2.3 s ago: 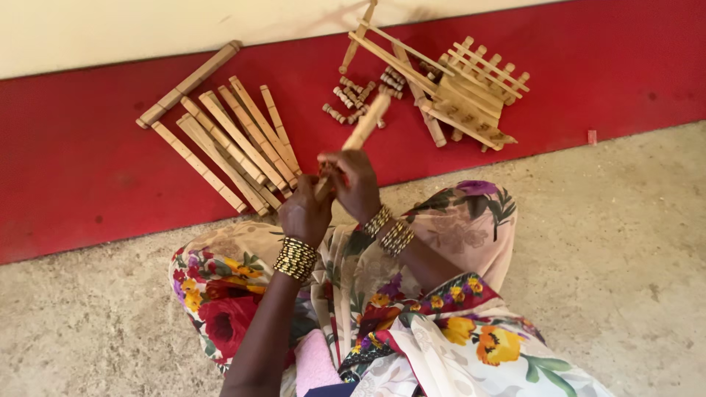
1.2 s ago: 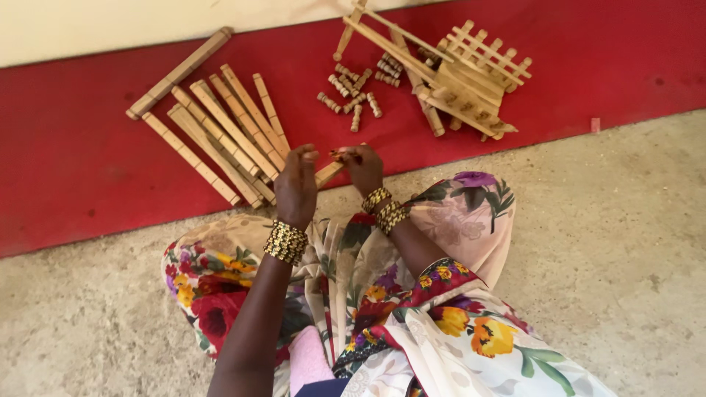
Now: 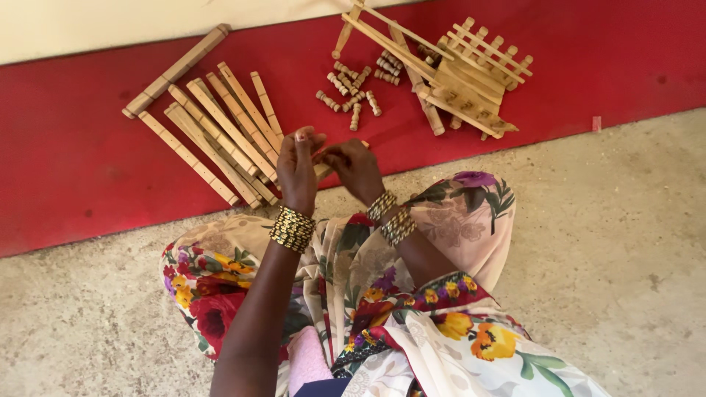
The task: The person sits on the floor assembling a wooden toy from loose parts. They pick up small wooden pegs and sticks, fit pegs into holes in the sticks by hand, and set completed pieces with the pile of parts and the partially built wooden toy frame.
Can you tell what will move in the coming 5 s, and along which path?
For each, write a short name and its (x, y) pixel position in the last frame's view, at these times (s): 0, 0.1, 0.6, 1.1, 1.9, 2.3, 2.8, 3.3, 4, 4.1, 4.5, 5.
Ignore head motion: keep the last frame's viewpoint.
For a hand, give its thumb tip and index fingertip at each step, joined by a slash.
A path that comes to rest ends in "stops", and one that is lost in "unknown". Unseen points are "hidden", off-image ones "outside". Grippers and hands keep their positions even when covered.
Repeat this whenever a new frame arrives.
small orange patterned rag: (324, 156) (329, 153) (319, 157) (318, 159) (317, 161) (341, 162) (329, 161) (345, 158) (358, 151) (350, 152) (341, 148) (317, 151)
left hand: (300, 137)/(314, 134) (301, 133)/(315, 129) (283, 132)/(297, 129) (289, 136)/(306, 133) (287, 137)/(306, 132) (296, 134)/(321, 129) (287, 134)/(311, 130) (295, 134)/(320, 130) (304, 139)/(318, 135) (300, 138)/(314, 133) (287, 140)/(305, 138) (293, 134)/(311, 130)
right hand: (328, 155)/(327, 152) (336, 149)/(335, 147) (326, 159)/(327, 150) (338, 143)/(339, 152) (332, 160)/(327, 152) (340, 154)/(335, 147) (328, 177)/(326, 147) (347, 152)/(341, 143) (356, 140)/(352, 135) (345, 142)/(342, 139) (337, 144)/(338, 133) (326, 159)/(324, 144)

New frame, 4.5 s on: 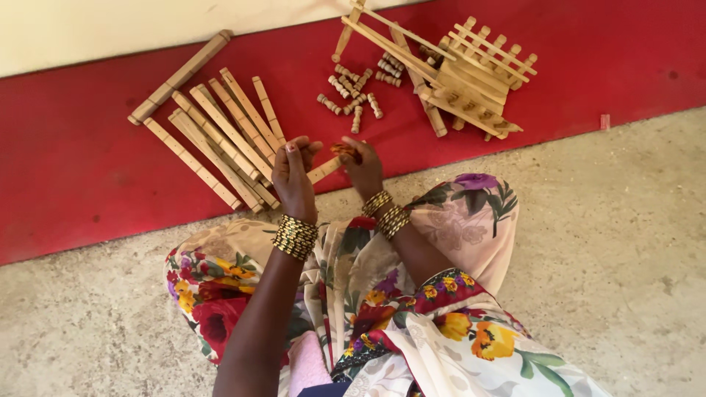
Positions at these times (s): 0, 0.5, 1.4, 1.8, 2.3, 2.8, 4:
long grooved wooden stick: (323, 171) (327, 166) (338, 166) (331, 170) (339, 165) (333, 164) (322, 170)
small orange patterned rag: (343, 151) (319, 155) (360, 143) (331, 156) (341, 155) (329, 148) hidden
left hand: (289, 144)/(306, 141) (294, 137)/(312, 134) (314, 146)/(326, 140) (311, 144)/(322, 138) (327, 150)/(330, 138) (313, 142)/(334, 157) (292, 144)/(304, 137)
right hand: (339, 147)/(340, 136) (328, 162)/(325, 147) (358, 134)/(357, 130) (333, 157)/(327, 152) (347, 149)/(340, 141) (327, 153)/(325, 133) (325, 175)/(320, 144)

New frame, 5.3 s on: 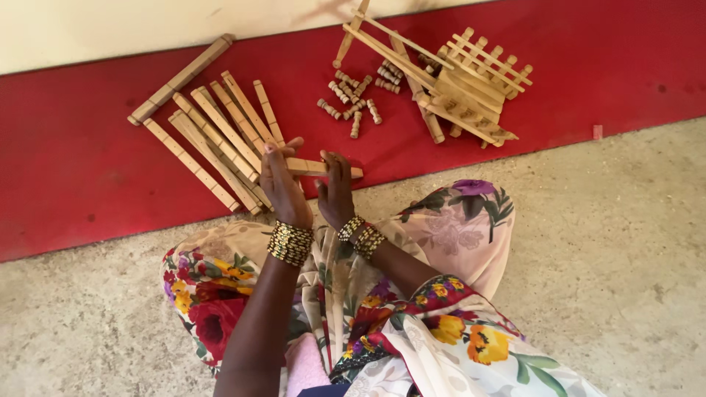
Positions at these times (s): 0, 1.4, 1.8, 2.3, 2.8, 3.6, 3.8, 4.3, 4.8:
long grooved wooden stick: (309, 168) (314, 162) (314, 170) (312, 171) (314, 172) (315, 176) (318, 176) (313, 177) (323, 171)
left hand: (270, 150)/(292, 155) (283, 139)/(282, 130) (266, 138)/(285, 134) (284, 148)/(277, 122) (281, 152)/(293, 142) (278, 142)/(285, 134) (282, 142)/(291, 134) (277, 138)/(292, 136) (303, 140)/(312, 130)
right hand: (316, 174)/(321, 146) (337, 172)/(339, 152) (321, 173)/(327, 149) (327, 181)/(332, 159) (339, 178)/(345, 153) (329, 182)/(328, 165) (333, 182)/(333, 160) (320, 187)/(313, 160) (336, 175)/(340, 146)

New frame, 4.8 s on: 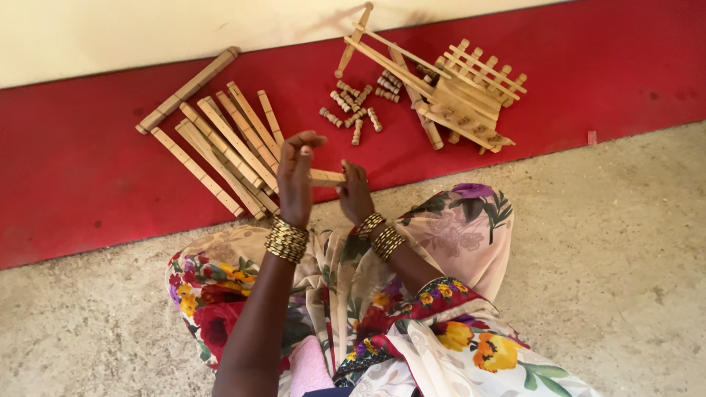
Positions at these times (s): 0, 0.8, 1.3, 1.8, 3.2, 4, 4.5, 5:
long grooved wooden stick: (325, 178) (308, 176) (304, 170) (312, 169) (286, 101) (322, 197) (312, 177) (297, 169)
small orange patterned rag: hidden (332, 174) (311, 166) (328, 172) (329, 191) (331, 181) (330, 169) (309, 165)
left hand: (307, 146)/(315, 136) (249, 146)/(270, 144) (270, 145)/(285, 141) (281, 166)/(291, 146) (307, 172)/(310, 183) (301, 189)/(292, 181) (300, 170)/(284, 169) (290, 160)/(282, 156)
right hand: (337, 181)/(341, 154) (327, 182)/(327, 169) (315, 175)/(313, 161) (326, 175)/(332, 169) (332, 187)/(329, 185) (330, 177)/(329, 167) (334, 162)/(330, 151) (312, 165)/(306, 153)

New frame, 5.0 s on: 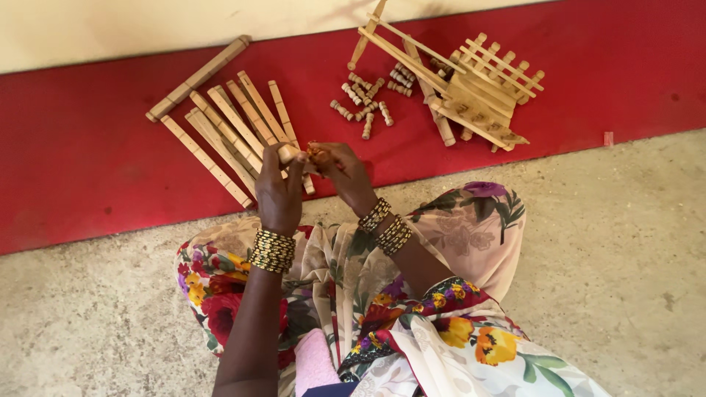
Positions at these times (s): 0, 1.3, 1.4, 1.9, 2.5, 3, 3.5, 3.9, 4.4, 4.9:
long grooved wooden stick: (307, 162) (301, 163) (300, 164) (307, 167) (314, 165) (308, 168) (314, 171) (309, 169) (309, 167) (325, 169)
small orange patterned rag: (319, 158) (311, 164) (309, 167) (325, 171) (330, 167) (324, 171) (331, 173) (314, 158) (315, 159) (337, 160)
left hand: (300, 153)/(292, 148) (286, 156)/(290, 148) (281, 155)/(285, 150) (279, 155)/(292, 146) (298, 154)/(295, 133) (284, 161)/(279, 150) (294, 164)/(282, 151) (303, 169)/(295, 150) (297, 169)/(292, 146) (308, 165)/(302, 147)
right hand: (321, 158)/(315, 145) (306, 170)/(305, 152) (306, 169)/(305, 155) (324, 165)/(321, 157) (329, 165)/(325, 153) (324, 163)/(318, 155) (332, 169)/(326, 161) (321, 163)/(314, 155) (323, 166)/(318, 152) (342, 157)/(338, 146)

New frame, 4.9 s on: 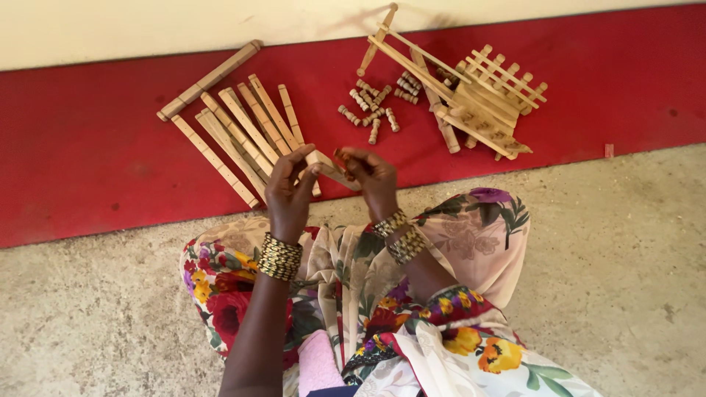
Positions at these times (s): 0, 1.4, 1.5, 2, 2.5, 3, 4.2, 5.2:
long grooved wooden stick: (332, 172) (327, 171) (325, 173) (325, 167) (323, 166) (322, 162) (302, 166) (349, 191)
small orange patterned rag: (343, 163) (334, 166) (339, 171) (341, 171) (335, 165) (332, 162) (334, 174) hidden
left hand: (316, 167)/(310, 149) (317, 158)/(308, 143) (314, 160)/(304, 148) (314, 160)/(309, 142) (316, 164)/(312, 137) (320, 160)/(318, 140) (300, 156)/(302, 149) (341, 185)/(365, 183)
right hand: (349, 161)/(345, 150) (340, 169)/(334, 153) (340, 173)/(335, 156) (341, 170)/(337, 159) (335, 170)/(335, 151) (330, 164)/(327, 141) (337, 178)/(329, 159) (328, 190)/(327, 172)

